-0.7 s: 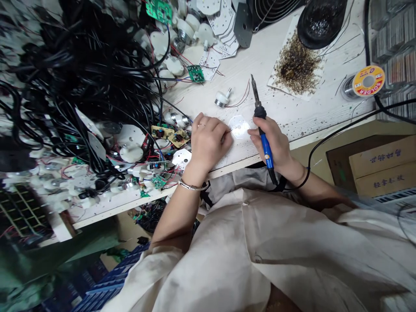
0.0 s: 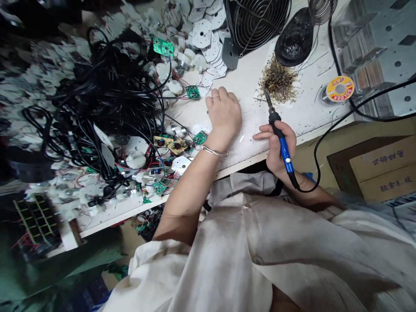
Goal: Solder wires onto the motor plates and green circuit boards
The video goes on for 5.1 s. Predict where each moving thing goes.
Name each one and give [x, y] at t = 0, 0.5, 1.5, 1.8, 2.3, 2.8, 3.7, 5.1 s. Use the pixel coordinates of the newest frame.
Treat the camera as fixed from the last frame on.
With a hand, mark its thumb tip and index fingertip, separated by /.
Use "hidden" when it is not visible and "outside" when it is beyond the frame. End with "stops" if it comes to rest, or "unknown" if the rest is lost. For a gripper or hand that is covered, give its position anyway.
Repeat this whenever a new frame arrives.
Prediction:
blue and black soldering iron: [280, 139] [277, 140] [271, 144] [271, 143] [273, 141] [274, 139] [273, 139] [281, 142]
small white geared motor with wires: [214, 115] [213, 117] [202, 123] [202, 122] [202, 123] [202, 122] [202, 122] [196, 142]
white octagonal LED plate: [226, 132] [226, 132] [226, 132] [226, 132] [226, 132] [226, 132] [226, 132] [206, 147]
left hand: [231, 101]/[234, 104] [219, 126]/[219, 127] [223, 133]/[224, 134] [223, 133]/[225, 134] [223, 133]/[224, 134] [223, 135]/[226, 136] [223, 134]/[225, 135] [198, 159]/[203, 158]
right hand: [271, 139]/[275, 123] [268, 140]/[269, 124] [261, 137]/[254, 136] [260, 136]/[253, 136] [264, 132]/[256, 134] [266, 130]/[257, 133] [264, 128]/[255, 133] [275, 134]/[265, 131]

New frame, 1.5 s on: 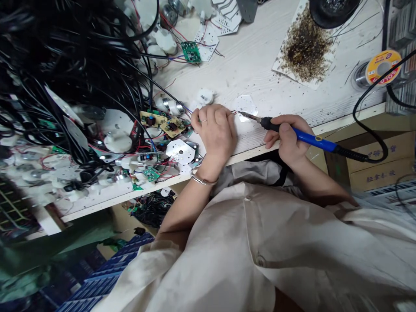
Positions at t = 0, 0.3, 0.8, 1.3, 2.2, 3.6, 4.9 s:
blue and black soldering iron: [291, 133] [291, 132] [295, 129] [297, 127] [295, 127] [304, 132] [303, 129]
small white geared motor with wires: [205, 98] [205, 98] [204, 98] [205, 97] [205, 97] [195, 122] hidden
white octagonal LED plate: [245, 107] [245, 107] [245, 107] [245, 107] [245, 107] [213, 130] hidden
left hand: [230, 114]/[231, 116] [230, 114]/[231, 116] [230, 114]/[230, 116] [230, 116]/[233, 117] [230, 116]/[231, 116] [199, 143]/[203, 142] [235, 104]/[238, 100]
right hand: [282, 124]/[270, 122] [281, 122]/[269, 121] [287, 117]/[273, 118] [290, 116]/[275, 117] [287, 113]/[272, 118] [300, 121]/[286, 117] [299, 120]/[297, 110]

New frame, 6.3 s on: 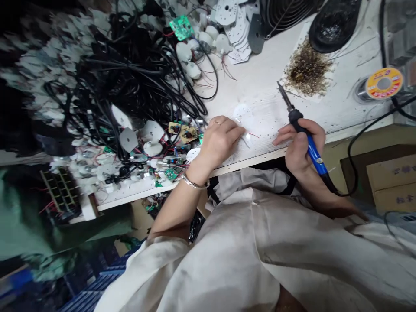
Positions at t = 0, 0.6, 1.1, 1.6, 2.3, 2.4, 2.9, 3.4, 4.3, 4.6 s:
blue and black soldering iron: [306, 139] [312, 140] [354, 114] [353, 109] [303, 128] [293, 132] [290, 128] [287, 126] [261, 128] [262, 129]
left hand: [245, 132]/[246, 128] [233, 119]/[234, 121] [233, 118]/[233, 121] [237, 118]/[237, 123] [235, 120]/[237, 126] [235, 120]/[237, 126] [235, 120]/[238, 126] [235, 120]/[238, 124] [232, 128]/[237, 123] [232, 155]/[237, 152]
right hand: [300, 136]/[302, 122] [312, 130]/[300, 117] [354, 94]/[347, 91] [347, 90]/[347, 85] [302, 115]/[290, 117] [286, 117]/[276, 121] [280, 114]/[271, 120] [274, 113]/[268, 119] [249, 135]/[247, 114] [249, 135]/[246, 114]

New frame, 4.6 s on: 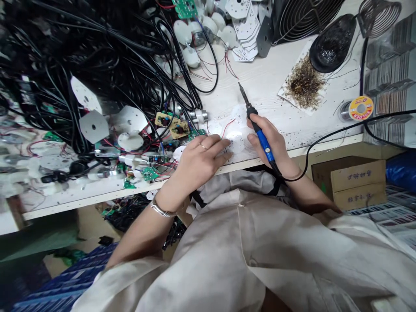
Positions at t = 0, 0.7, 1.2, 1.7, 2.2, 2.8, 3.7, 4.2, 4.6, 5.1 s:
blue and black soldering iron: [259, 133] [257, 134] [256, 134] [282, 130] [343, 128] [346, 130] [287, 138] [283, 133] stops
left hand: [225, 157]/[230, 154] [228, 130]/[229, 129] [232, 113]/[231, 114] [229, 114]/[228, 118] [230, 113]/[228, 115] [231, 113]/[229, 116] [230, 114]/[230, 117] stops
right hand: [246, 138]/[244, 116] [245, 137]/[243, 118] [245, 137]/[242, 120] [275, 130]/[274, 111] [346, 112]/[335, 104] [351, 116]/[342, 111] [288, 126]/[278, 122] [277, 121]/[266, 122] stops

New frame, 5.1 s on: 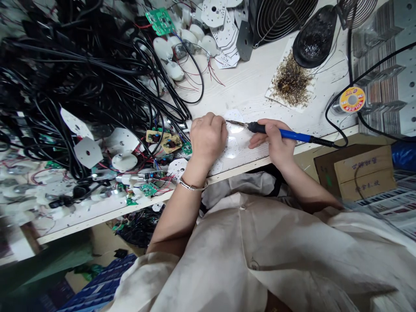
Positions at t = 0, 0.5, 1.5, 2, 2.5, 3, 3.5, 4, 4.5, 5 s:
blue and black soldering iron: [277, 133] [281, 130] [249, 137] [251, 138] [254, 137] [262, 138] [282, 140] stops
small white geared motor with wires: hidden hidden hidden [229, 109] [209, 123] [186, 128] stops
left hand: [222, 123]/[224, 126] [222, 124]/[223, 127] [202, 72]/[207, 74] [222, 117]/[224, 117] [192, 106]/[196, 111] [225, 127]/[227, 130] stops
right hand: [267, 122]/[257, 124] [271, 124]/[264, 116] [241, 137]/[233, 124] [243, 136]/[236, 123] [244, 137]/[240, 122] [253, 140]/[250, 124] [273, 127]/[260, 132] [272, 122]/[259, 130] [273, 122]/[260, 130] [276, 125]/[262, 131]

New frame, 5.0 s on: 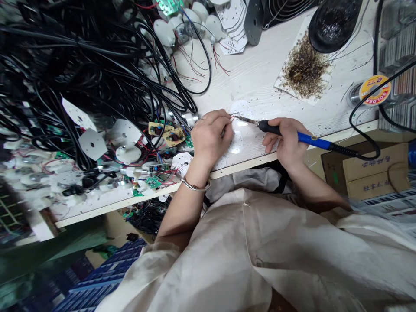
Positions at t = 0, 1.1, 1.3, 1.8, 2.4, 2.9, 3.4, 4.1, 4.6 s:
blue and black soldering iron: [290, 133] [260, 129] [259, 129] [261, 132] [299, 135] [296, 135] [297, 135] stops
left hand: [228, 123]/[232, 125] [239, 110]/[236, 113] [237, 113]/[233, 115] [232, 120]/[231, 123] [231, 120]/[234, 125] [226, 118]/[228, 122] [232, 120]/[234, 125] stops
right hand: [285, 118]/[269, 125] [247, 131]/[243, 112] [247, 131]/[243, 113] [247, 132]/[243, 113] [296, 121]/[277, 120] [294, 118]/[276, 120] [293, 118]/[273, 123] [291, 113]/[271, 122] [293, 113]/[272, 122]

